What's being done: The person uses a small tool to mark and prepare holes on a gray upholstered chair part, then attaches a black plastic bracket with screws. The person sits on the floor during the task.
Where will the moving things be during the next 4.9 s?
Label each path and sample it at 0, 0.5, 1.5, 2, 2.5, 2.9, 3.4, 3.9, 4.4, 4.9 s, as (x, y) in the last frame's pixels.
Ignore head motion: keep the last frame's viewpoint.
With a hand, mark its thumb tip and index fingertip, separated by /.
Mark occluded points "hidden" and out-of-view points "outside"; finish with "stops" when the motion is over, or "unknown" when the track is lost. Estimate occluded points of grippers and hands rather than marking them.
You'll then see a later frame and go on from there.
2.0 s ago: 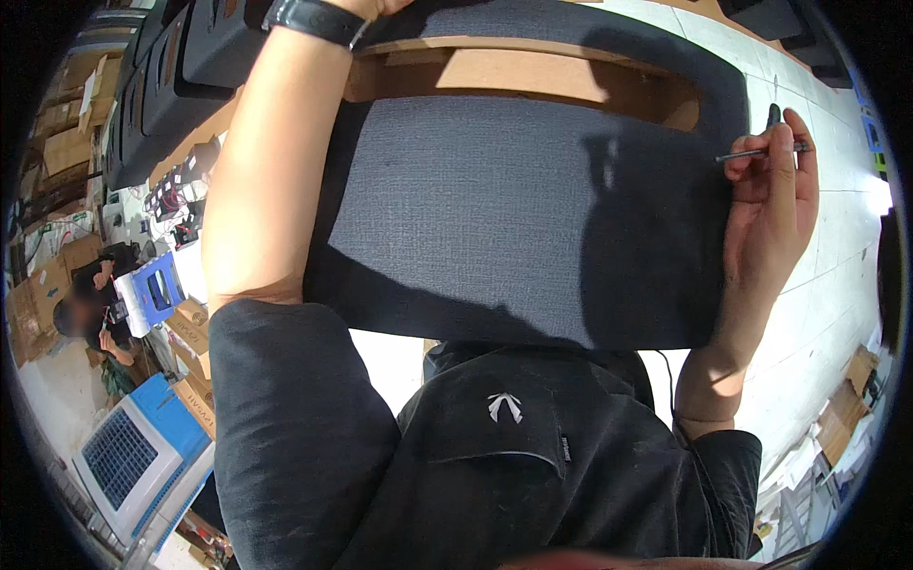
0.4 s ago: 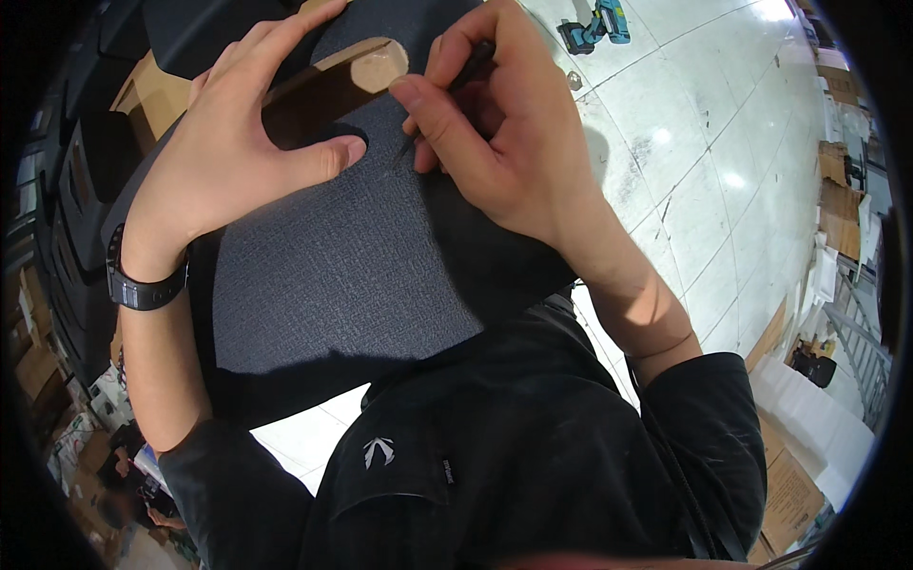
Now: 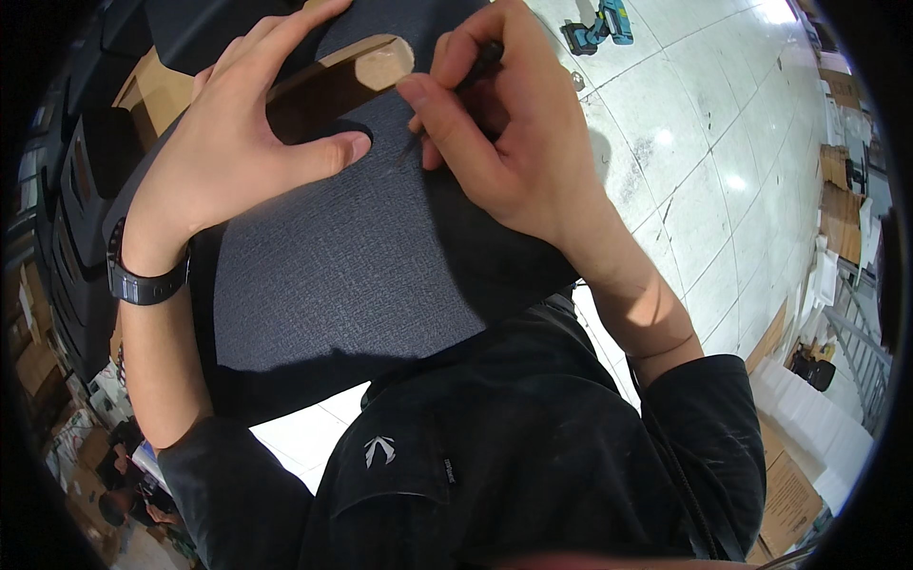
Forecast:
dark gray upholstered box with slot: (359, 221) (362, 219) (388, 199) (386, 199) (384, 206) (357, 201) (349, 178) stops
thin black pointed tool: (448, 100) (518, 76) (506, 70) (499, 68) (491, 71) (492, 75) (493, 80) (494, 85) (498, 101) (502, 93)
left hand: (343, 149)/(360, 2) (348, 152)/(366, 5) (383, 154)/outside (376, 144)/outside (365, 143)/outside (382, 137)/(375, 1) (350, 63)/(326, 16) (352, 63)/(322, 7) (358, 60)/outside (359, 67)/(328, 4)
right hand: (397, 99)/(440, 60) (464, 50)/(504, 37) (486, 32)/(516, 35) (471, 32)/(495, 38) (439, 61)/(462, 43) (432, 102)/(453, 98) (400, 118)/(410, 102) (431, 89)/(463, 71) (448, 82)/(475, 62) (449, 85)/(476, 74)

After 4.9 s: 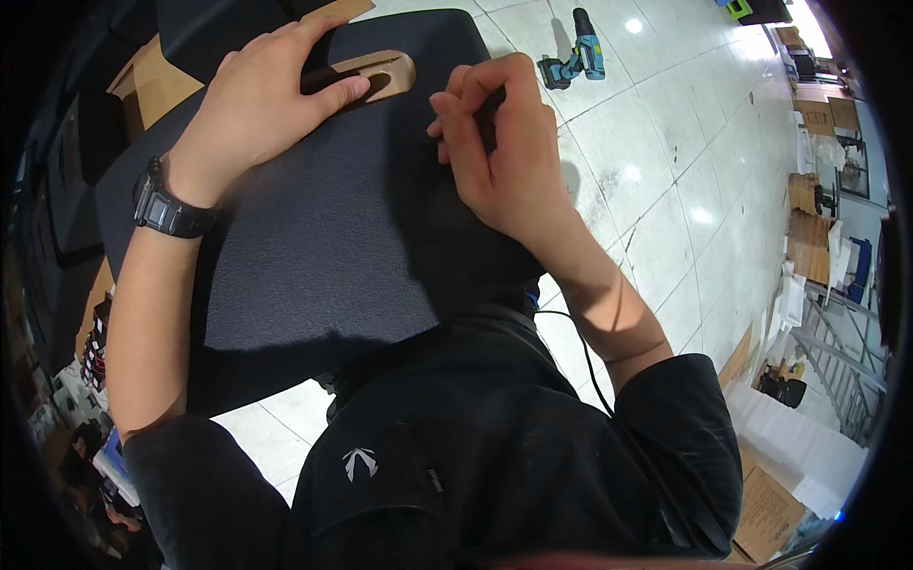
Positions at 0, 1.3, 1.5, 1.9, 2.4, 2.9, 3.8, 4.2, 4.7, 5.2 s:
dark gray upholstered box with slot: (328, 192) (333, 197) (334, 203) (331, 207) (338, 210) (341, 210) (334, 212) (335, 214) (325, 209) (319, 206)
thin black pointed tool: (478, 114) (520, 93) (485, 101) (453, 110) (510, 108) (495, 116) (454, 123) (434, 140) (432, 140) (459, 152)
left hand: (352, 83)/(332, 20) (355, 136)/(328, 24) (337, 161)/(335, 23) (334, 173)/(335, 24) (328, 188)/(337, 24) (316, 183)/(347, 21) (333, 172)/(364, 23) (326, 176)/(365, 27) (323, 173)/(363, 33) (356, 167)/(356, 25)
right hand: (432, 104)/(457, 96) (514, 57)/(532, 64) (438, 86)/(474, 73) (406, 103)/(437, 91) (512, 68)/(528, 80) (473, 79)/(494, 84) (410, 110)/(442, 93) (399, 133)/(426, 118) (376, 144)/(399, 129) (392, 149)/(428, 121)

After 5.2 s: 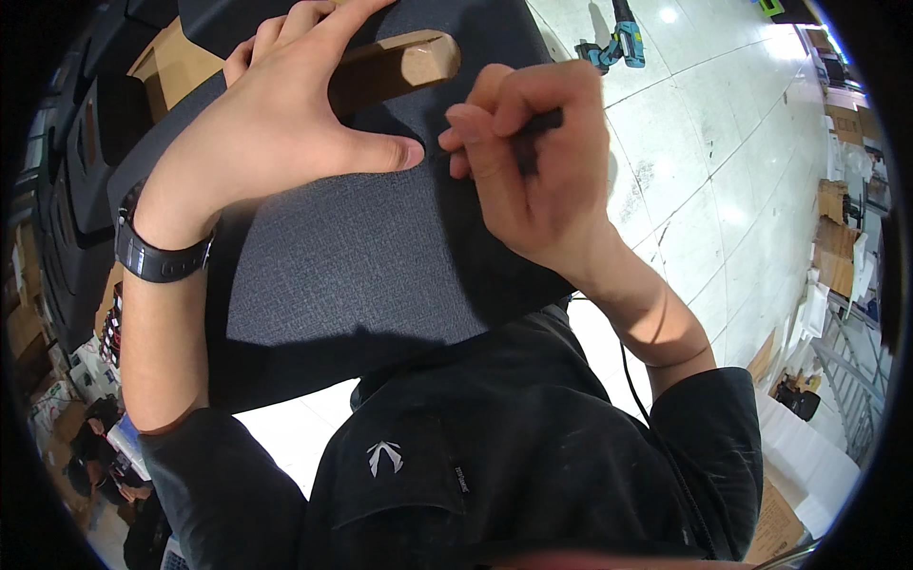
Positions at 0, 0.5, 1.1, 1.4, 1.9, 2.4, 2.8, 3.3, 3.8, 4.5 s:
dark gray upholstered box with slot: (349, 188) (339, 194) (337, 191) (354, 187) (380, 175) (391, 175) (386, 167) (380, 178) (376, 176) (392, 175)
thin black pointed tool: (506, 134) (485, 134) (490, 127) (614, 59) (575, 72) (581, 83) (522, 81) (513, 113) (607, 109) (605, 93)
left hand: (390, 147)/outside (457, 179)/outside (398, 166)/outside (364, 133)/(389, 6) (437, 148)/(388, 92) (445, 140)/(396, 80) (406, 108)/(398, 94) (397, 99)/(397, 89) (404, 114)/(403, 93) (387, 149)/(435, 134)
right hand: (431, 128)/(473, 98) (422, 134)/(445, 111) (428, 120)/(457, 96) (636, 27)/(640, 40) (582, 32)/(584, 38) (592, 40)/(590, 48) (475, 72)/(512, 64) (453, 103)/(493, 96) (554, 77)/(612, 77) (564, 63)/(602, 68)

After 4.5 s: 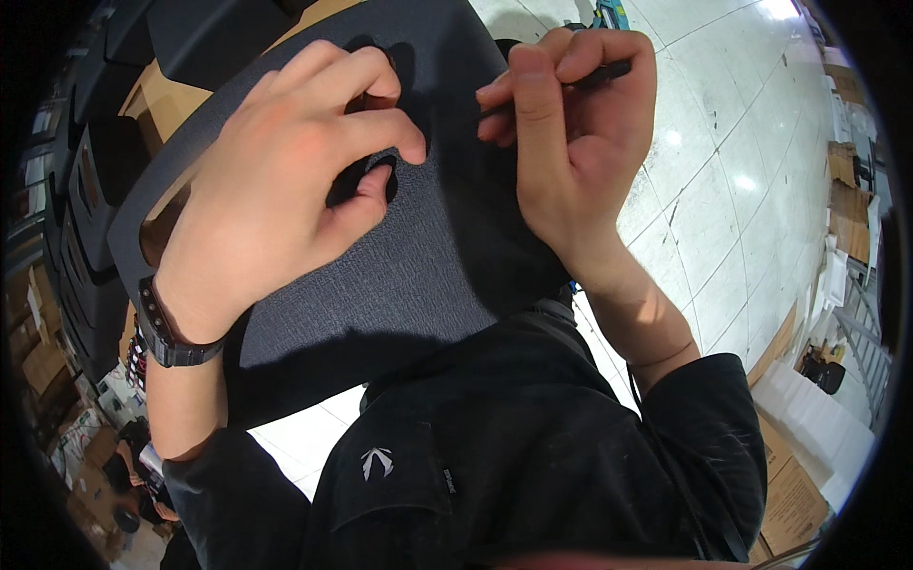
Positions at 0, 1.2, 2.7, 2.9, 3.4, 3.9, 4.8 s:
dark gray upholstered box with slot: (354, 202) (343, 210) (308, 211) (320, 213) (342, 175) (337, 49) (329, 29)
thin black pointed tool: (559, 84) (469, 129) hidden hidden hidden hidden hidden
left hand: (347, 176)/(389, 155) (321, 104)/(337, 76) (131, 200)/(110, 169) (161, 288)/(164, 252) (201, 284)/(215, 263) (213, 138)/(239, 125) (224, 130)/(234, 122)
right hand: (506, 59)/(552, 56) (404, 126)/(431, 120) (479, 11)/(459, 12) (478, 23)/(456, 21) outside outside outside

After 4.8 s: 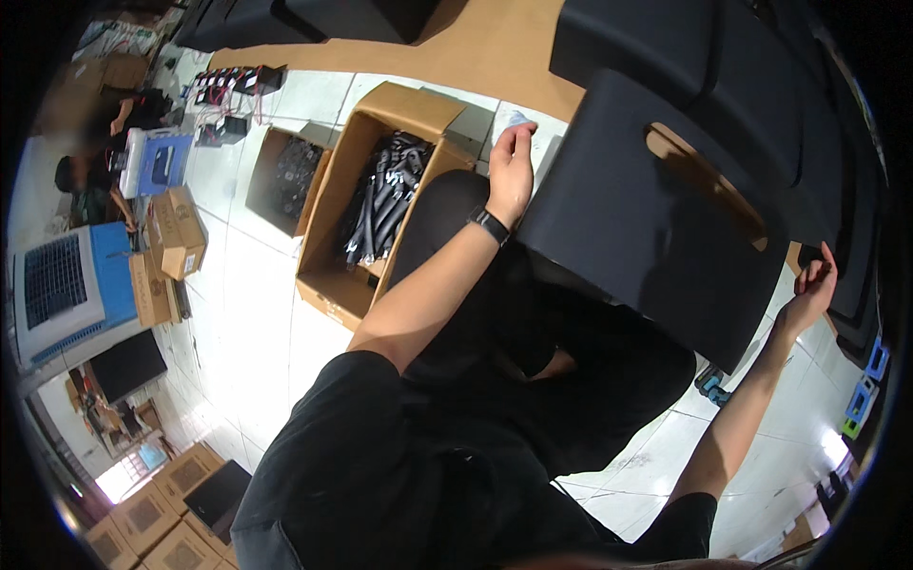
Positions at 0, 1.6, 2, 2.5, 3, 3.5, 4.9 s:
thin black pointed tool: hidden (280, 238) (314, 257) hidden hidden hidden hidden
black strap handle with metal ends: hidden hidden hidden hidden hidden (534, 268) (680, 203)
left hand: (522, 128)/(532, 127) (281, 237)/(295, 234) (318, 257)/(324, 263) (316, 226)/(313, 219) (371, 222)/(356, 221) (509, 278)/(528, 244) (614, 170)/(618, 155)
right hand: (827, 270)/(817, 244) (571, 391)/(576, 376) (568, 387)/(573, 375) (552, 387)/(556, 372) (548, 376)/(553, 360) (554, 292)/(570, 249) (735, 264)/(751, 248)

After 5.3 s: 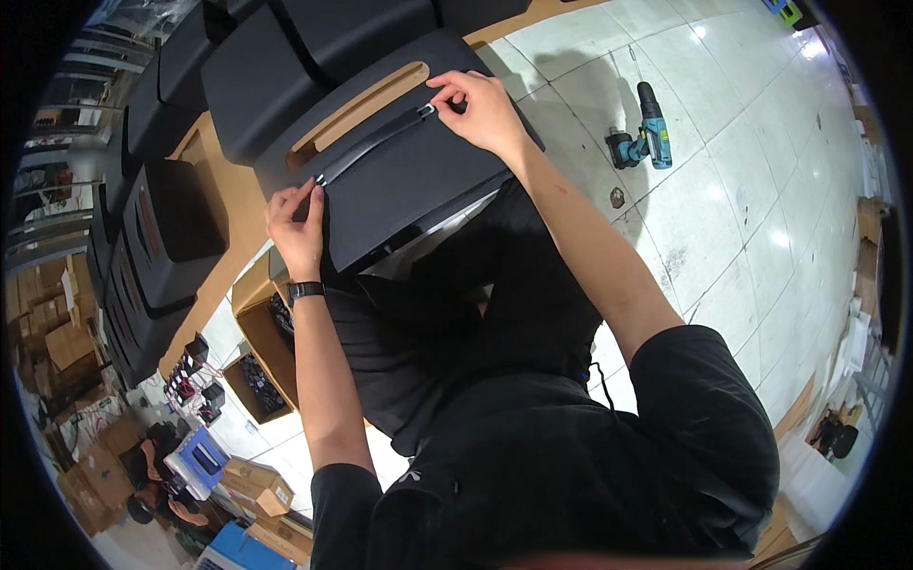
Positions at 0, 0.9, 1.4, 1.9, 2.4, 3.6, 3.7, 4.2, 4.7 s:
black plastic two-hole bracket: hidden hidden hidden (356, 321) (360, 172) (435, 115) stops
left hand: (320, 190)/(312, 180) (305, 319)/(298, 314) (313, 302)/(303, 302) (359, 325)/(346, 317) (393, 171)/(374, 158) (424, 138)/(410, 116) stops
right hand: (440, 106)/(431, 87) (620, 207)/(626, 186) (601, 236)/(598, 217) (384, 335)/(356, 313) (443, 177)/(437, 149) (445, 128)/(424, 94) (445, 129)/(422, 90) (454, 124)/(428, 75) (458, 121)/(434, 65)

